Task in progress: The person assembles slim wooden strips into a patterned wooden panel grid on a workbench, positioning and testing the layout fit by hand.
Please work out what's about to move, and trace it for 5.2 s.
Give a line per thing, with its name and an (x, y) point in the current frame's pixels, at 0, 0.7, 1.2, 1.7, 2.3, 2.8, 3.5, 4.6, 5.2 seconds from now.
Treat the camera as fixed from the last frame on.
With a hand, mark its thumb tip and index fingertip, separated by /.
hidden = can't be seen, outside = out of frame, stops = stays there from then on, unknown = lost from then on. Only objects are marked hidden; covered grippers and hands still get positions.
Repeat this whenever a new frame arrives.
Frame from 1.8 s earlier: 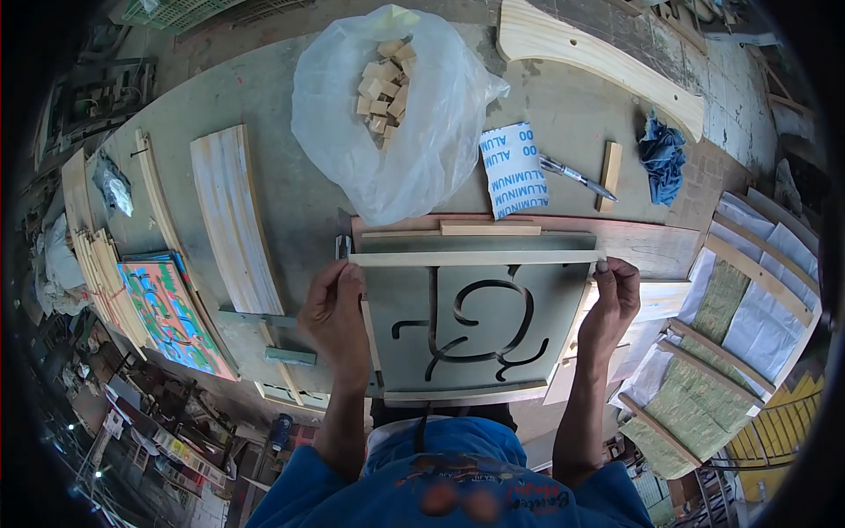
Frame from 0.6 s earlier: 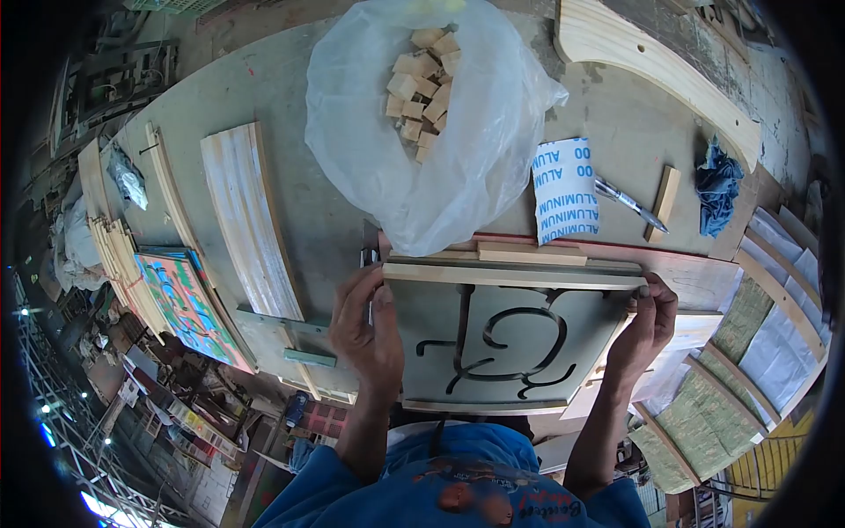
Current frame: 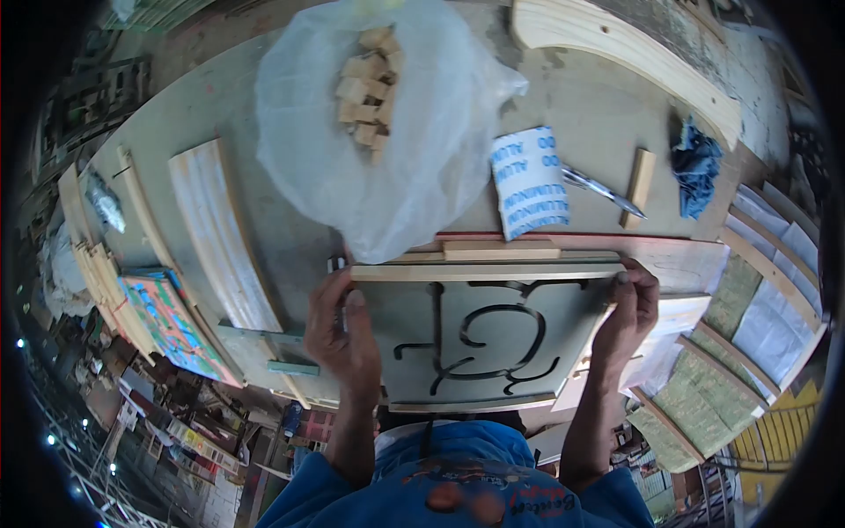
left hand: (347, 295)/(349, 272) (351, 296)/(349, 272) (350, 294)/(348, 271) (347, 295)/(343, 271) (346, 293)/(336, 267) (352, 292)/(335, 268) (355, 292)/(343, 271) (352, 440)/(350, 429) (390, 420)/(377, 413)
right hand: (624, 276)/(624, 275) (626, 270)/(624, 272) (627, 269)/(624, 270) (623, 269)/(623, 266) (629, 269)/(622, 259) (627, 268)/(621, 258) (627, 268)/(620, 257) (590, 426)/(591, 415) (554, 404)/(559, 390)

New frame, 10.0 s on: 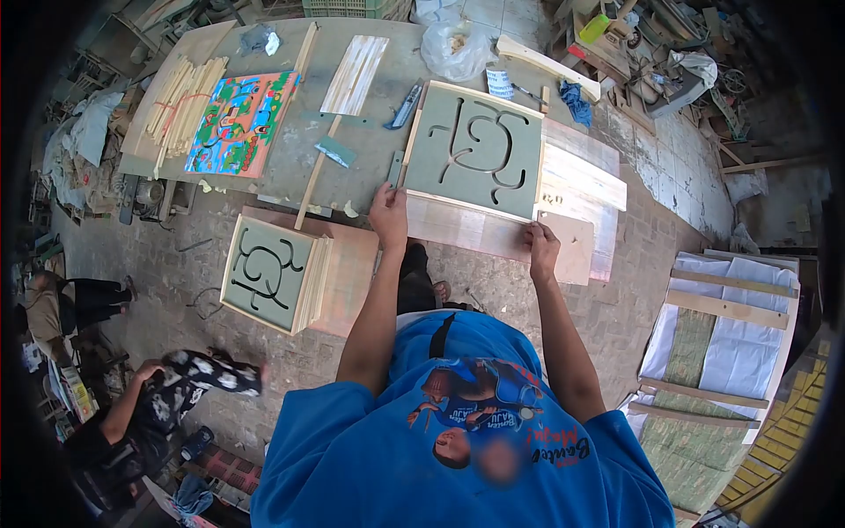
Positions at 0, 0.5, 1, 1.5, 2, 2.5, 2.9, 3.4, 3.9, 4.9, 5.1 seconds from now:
left hand: (399, 191)/(389, 183) (400, 191)/(389, 183) (400, 191)/(390, 183) (401, 191)/(389, 181) (401, 191)/(390, 180) (390, 193)/(383, 184) (366, 232)/(365, 230) (406, 247)/(409, 241) (406, 268)/(405, 264) (410, 309)/(410, 297) (394, 306)/(396, 293)
right hand: (535, 224)/(529, 223) (535, 224)/(529, 223) (535, 222)/(529, 223) (535, 223)/(528, 223) (534, 223)/(528, 223) (539, 220)/(529, 226) (546, 252)/(540, 255) (532, 304)/(519, 304) (485, 357)/(478, 357) (466, 329)/(457, 329) (453, 333)/(446, 330)

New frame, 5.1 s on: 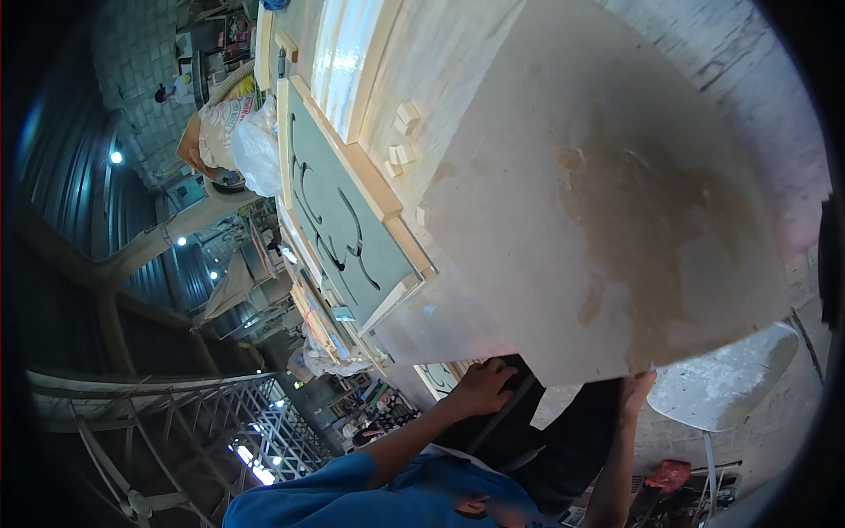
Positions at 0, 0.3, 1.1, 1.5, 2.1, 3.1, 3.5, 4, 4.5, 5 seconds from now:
slim pale wooden strip: (383, 306) (383, 306) (383, 306) (383, 306) (382, 323) (387, 327) (385, 323) (388, 326) (381, 321) (376, 318)
left hand: (506, 395)/(512, 371) (507, 392)/(514, 369) (406, 389)/(413, 391) (361, 353)/(369, 346) (358, 343)/(372, 336) (371, 348)/(378, 342) (371, 347)/(377, 340) (373, 350)/(380, 344) (363, 342)/(378, 338) (349, 367)/(352, 359)
right hand: (640, 360)/(632, 355) (624, 362)/(626, 353) (571, 403)/(573, 407) (378, 322)/(412, 283) (413, 314)/(460, 277) (413, 302)/(454, 273) (403, 301)/(444, 273) (411, 301)/(440, 271) (398, 297)/(433, 267) (361, 347)/(380, 343)

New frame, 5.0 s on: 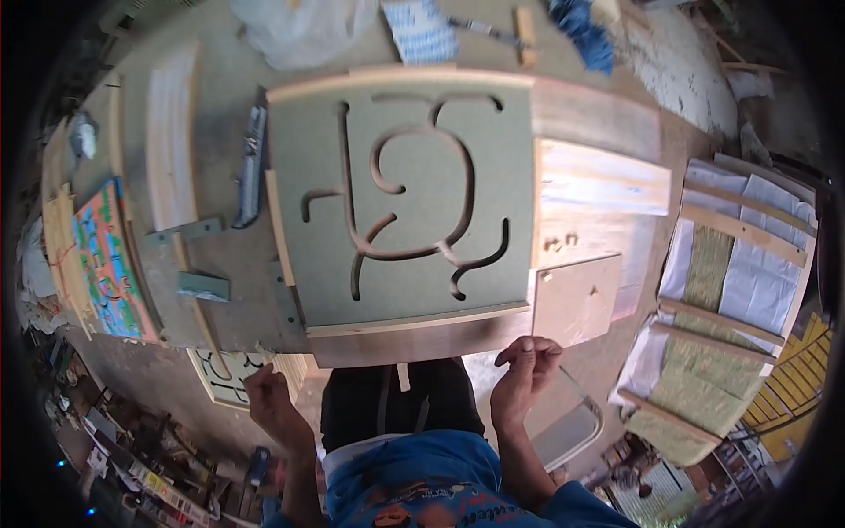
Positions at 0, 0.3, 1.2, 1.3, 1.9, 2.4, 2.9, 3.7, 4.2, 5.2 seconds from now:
slim pale wooden strip: (400, 79) (400, 79) (400, 79) (400, 79) (402, 86) (407, 106) (412, 116) (422, 131) (422, 138) (424, 74)
left hand: (278, 378)/(273, 366) (286, 419)/(296, 413) (215, 176)/(215, 150) (228, 133)/(227, 115) (244, 111)/(240, 95) (256, 110)/(247, 85) (257, 112)/(249, 85) (256, 114)/(253, 91) (259, 113)/(259, 92) (194, 229)/(200, 230)
right hand: (531, 344)/(534, 340) (586, 379)/(559, 383) (576, 139)/(558, 129) (565, 96)/(552, 92) (533, 74)/(528, 83) (532, 77)/(527, 85) (528, 67)/(524, 81) (530, 67)/(523, 88) (532, 72)/(525, 87) (668, 183)/(655, 174)

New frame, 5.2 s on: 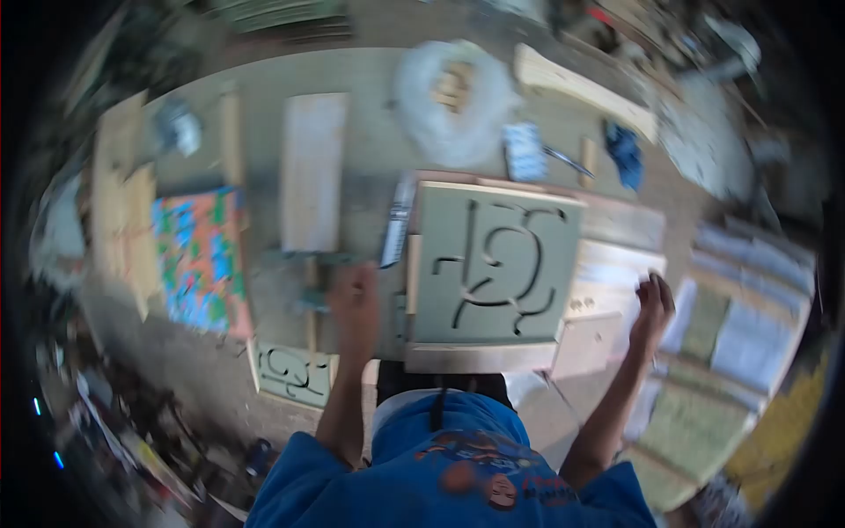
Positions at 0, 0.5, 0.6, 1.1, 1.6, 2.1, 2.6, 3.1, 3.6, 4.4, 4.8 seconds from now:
slim pale wooden strip: (339, 172) (339, 172) (339, 172) (339, 172) (339, 173) (345, 170) (341, 172) (336, 177) (237, 268) outside outside
left hand: (367, 271)/(367, 271) (345, 372)/(340, 361) (336, 380)/(329, 369) (320, 382)/(314, 373) (321, 375)/(315, 366) (320, 369)/(315, 359) (322, 365)/(318, 357) (315, 362)/(308, 351) (294, 375)/(285, 363) outside outside
right hand: (653, 280)/(647, 272) (386, 168)/(380, 166) (359, 120)/(355, 115) (354, 87)/(342, 78) (344, 88)/(345, 88) (343, 87)/(352, 86) (333, 90)/(348, 91) (335, 86)/(352, 86) (264, 142)/(283, 66) unknown

